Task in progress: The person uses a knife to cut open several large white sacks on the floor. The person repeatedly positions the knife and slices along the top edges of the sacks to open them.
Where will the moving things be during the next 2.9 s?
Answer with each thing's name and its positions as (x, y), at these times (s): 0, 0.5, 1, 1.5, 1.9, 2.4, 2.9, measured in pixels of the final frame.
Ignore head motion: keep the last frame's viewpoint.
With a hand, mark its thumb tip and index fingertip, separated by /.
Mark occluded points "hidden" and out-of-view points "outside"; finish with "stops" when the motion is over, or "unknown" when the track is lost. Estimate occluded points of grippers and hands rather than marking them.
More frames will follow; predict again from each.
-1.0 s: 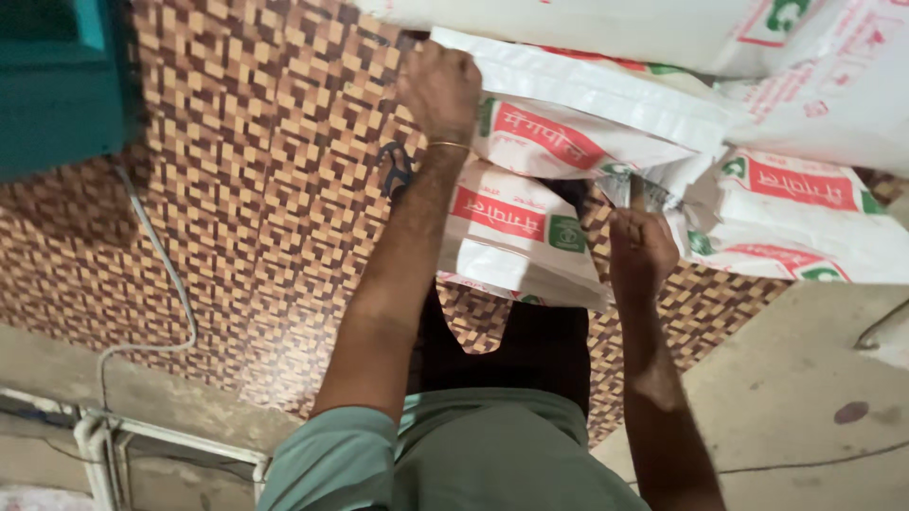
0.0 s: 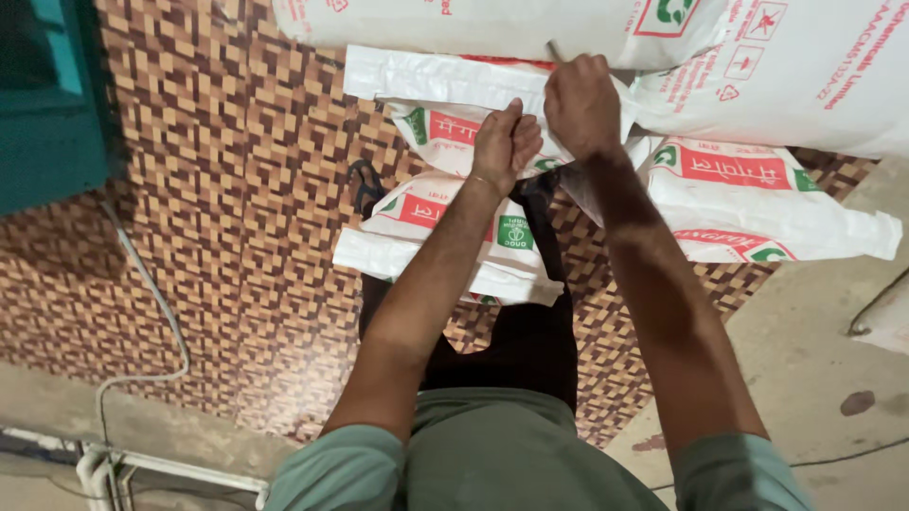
small knife blade: (555, 54) (554, 80) (494, 72) outside (540, 57) outside outside
white sack with red and green print: (476, 114) (493, 111) (478, 111) (490, 117) (474, 148) (485, 139) (443, 144)
left hand: (514, 103)/(517, 117) (499, 111)/(504, 128) (505, 104)/(516, 115) (496, 198)/(505, 213) (476, 234)/(483, 250) (516, 202)/(502, 172) (495, 135)/(515, 91)
right hand: (550, 88)/(556, 80) (541, 127)/(548, 104) (515, 110)/(523, 90) (550, 16)/(560, 13) (554, 58)/(567, 54) (613, 3)/outside (575, 308)/(580, 306)

